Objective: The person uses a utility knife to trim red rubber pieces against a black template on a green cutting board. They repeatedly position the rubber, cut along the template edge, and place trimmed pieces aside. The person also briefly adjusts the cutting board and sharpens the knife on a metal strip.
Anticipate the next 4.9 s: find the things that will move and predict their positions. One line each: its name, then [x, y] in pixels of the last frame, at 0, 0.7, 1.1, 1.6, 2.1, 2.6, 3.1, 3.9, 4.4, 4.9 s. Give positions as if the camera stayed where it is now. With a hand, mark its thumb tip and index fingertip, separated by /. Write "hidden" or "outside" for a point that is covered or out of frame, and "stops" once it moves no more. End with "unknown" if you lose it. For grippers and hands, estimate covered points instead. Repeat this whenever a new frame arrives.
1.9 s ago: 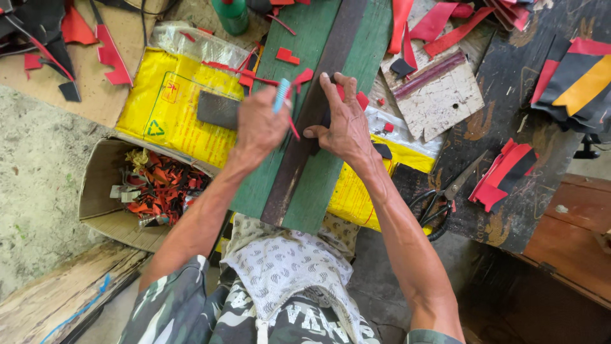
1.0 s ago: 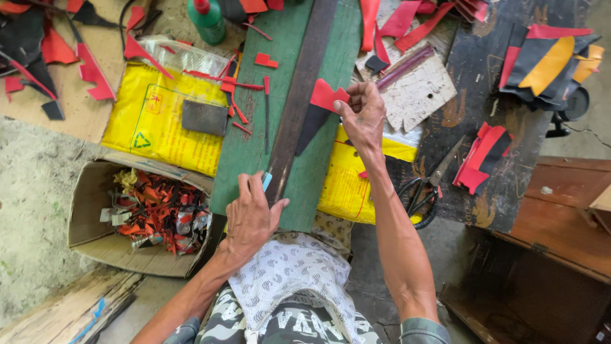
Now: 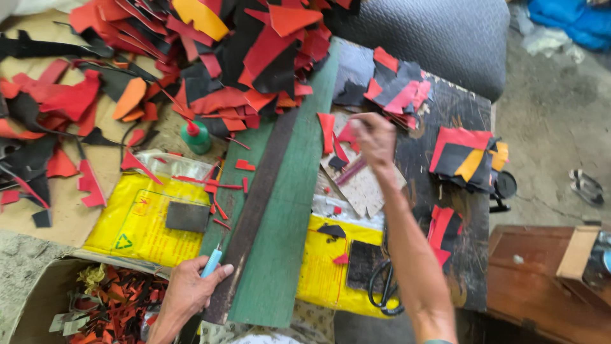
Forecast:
light blue utility knife: [212, 262] [216, 261] [209, 262] [196, 266] stops
red and black rubber piece with pointed tips: [271, 55] [316, 145] [315, 176] [371, 194] [366, 199] stops
left hand: [229, 266]/[216, 281] [233, 265]/[223, 278] [227, 268]/[220, 277] [216, 272]/[208, 279] stops
right hand: [356, 121]/[356, 118] [327, 169]/[335, 151] [323, 195]/[339, 184] [374, 214]/[387, 211] [374, 217]/[383, 214] [372, 217]/[376, 214] [373, 217]/[378, 215] [374, 216]/[379, 213] [374, 211]/[384, 209] [374, 214]/[384, 210]

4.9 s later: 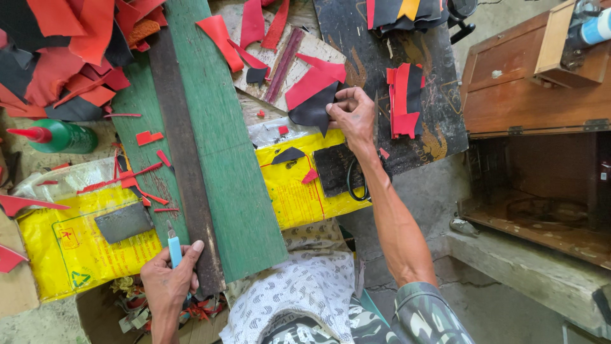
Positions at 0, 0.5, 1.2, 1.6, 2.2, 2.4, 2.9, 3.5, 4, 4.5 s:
light blue utility knife: [175, 249] [174, 250] [175, 251] [175, 252] [177, 253] [176, 252] [175, 251] [179, 249] [177, 262] [169, 268]
red and black rubber piece with pointed tips: [313, 94] [313, 94] [313, 94] [313, 96] [314, 96] [313, 96] [312, 96] [313, 93] [251, 128] [232, 139]
left hand: [197, 244]/[196, 251] [197, 245]/[196, 251] [198, 246]/[196, 253] [198, 247]/[197, 254] [199, 248]/[198, 256] [198, 247]/[197, 255] [198, 247]/[196, 255] [201, 246]/[199, 254] [196, 260]/[196, 256] [193, 266]/[200, 255]
right hand: [329, 105]/[337, 95] [329, 106]/[336, 97] [315, 118]/[321, 90] [316, 122]/[322, 79] [333, 116]/[327, 88] [330, 115]/[321, 87] [294, 126]/[316, 85] [322, 101]/[344, 64] [269, 96]/[270, 72] [233, 109]/[230, 98]

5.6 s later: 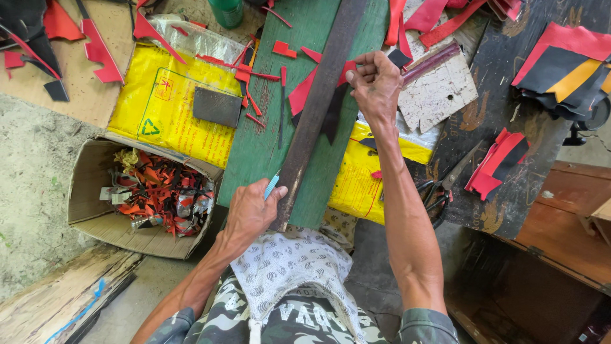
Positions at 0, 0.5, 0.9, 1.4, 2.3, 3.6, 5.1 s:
light blue utility knife: [272, 184] [270, 181] [270, 183] [266, 183] [265, 189] [262, 188] [312, 76]
long dark metal straightedge: [316, 105] [315, 107] [313, 114] [310, 117] [316, 108] [310, 119] [318, 101]
left hand: [282, 189]/[268, 200] [280, 187]/[266, 196] [280, 188]/[266, 196] [278, 188]/[262, 198] [277, 192]/[264, 201] [275, 194]/[262, 200] [312, 80]/[312, 73]
right hand: [348, 73]/[357, 62] [349, 81]/[352, 65] [337, 94]/[334, 76] [339, 96]/[339, 75] [338, 96]/[338, 83] [333, 134]/[332, 75] [305, 141]/[328, 69]

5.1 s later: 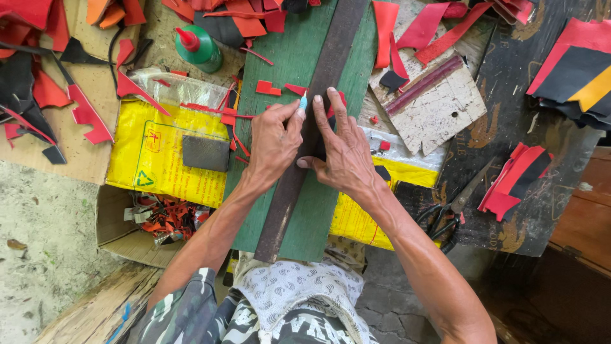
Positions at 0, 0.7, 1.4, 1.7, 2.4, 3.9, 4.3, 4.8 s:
light blue utility knife: [303, 105] [302, 111] [300, 115] [293, 139] [278, 188] [189, 188] [195, 167] [202, 199]
red and black rubber piece with pointed tips: [325, 117] [321, 120] [321, 119] [316, 119] [313, 121] [320, 120] stops
left hand: [302, 109]/[303, 101] [300, 116]/[301, 110] [299, 120]/[298, 118] [291, 146]/[290, 147] [277, 191]/[279, 182] [195, 169]/[211, 185] [200, 178]/[196, 168] [198, 176]/[209, 189]
right hand: [303, 169]/[319, 97] [306, 166]/[318, 97] [308, 164]/[318, 96] [305, 163]/[320, 95] [306, 161]/[323, 93] [307, 147]/[324, 94] stops

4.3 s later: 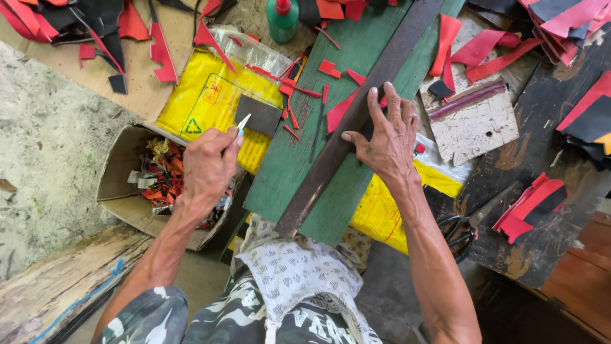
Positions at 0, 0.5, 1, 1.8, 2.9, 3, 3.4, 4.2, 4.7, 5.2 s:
light blue utility knife: [239, 132] [235, 164] [252, 156] [351, 97] [343, 116] [340, 120] [334, 130] [316, 160] [342, 113] [351, 98]
long dark metal straightedge: [356, 113] [354, 119] [351, 121] [350, 122] [345, 129] [345, 129] [344, 131] [342, 133] [349, 124] [350, 123]
left hand: [241, 143]/[239, 133] [238, 142]/[243, 157] [247, 150]/[247, 144] [351, 97]/[351, 102] [341, 121]/[335, 127] [339, 125]/[332, 131] [334, 135]/[328, 140] [313, 169]/[313, 166] [337, 122]/[340, 114] [352, 99]/[348, 106]
right hand: [344, 137]/[373, 91] [342, 141]/[372, 94] [341, 141]/[371, 92] [338, 153]/[368, 91] stops

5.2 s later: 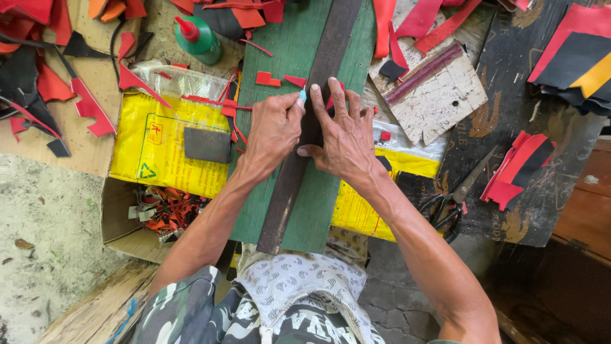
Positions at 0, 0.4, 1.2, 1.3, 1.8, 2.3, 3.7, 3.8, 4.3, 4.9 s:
light blue utility knife: [302, 97] [302, 100] [292, 130] [292, 134] [284, 162] [289, 124] [296, 116] [296, 119] [279, 167] [270, 112]
left hand: [301, 98]/[301, 105] [302, 102]/[298, 108] [292, 137]/[289, 143] [292, 140]/[288, 145] [282, 170]/[282, 166] [285, 135]/[288, 126] [297, 120]/[291, 131] [294, 128]/[288, 137] [276, 173]/[275, 170] [284, 115]/[275, 126]

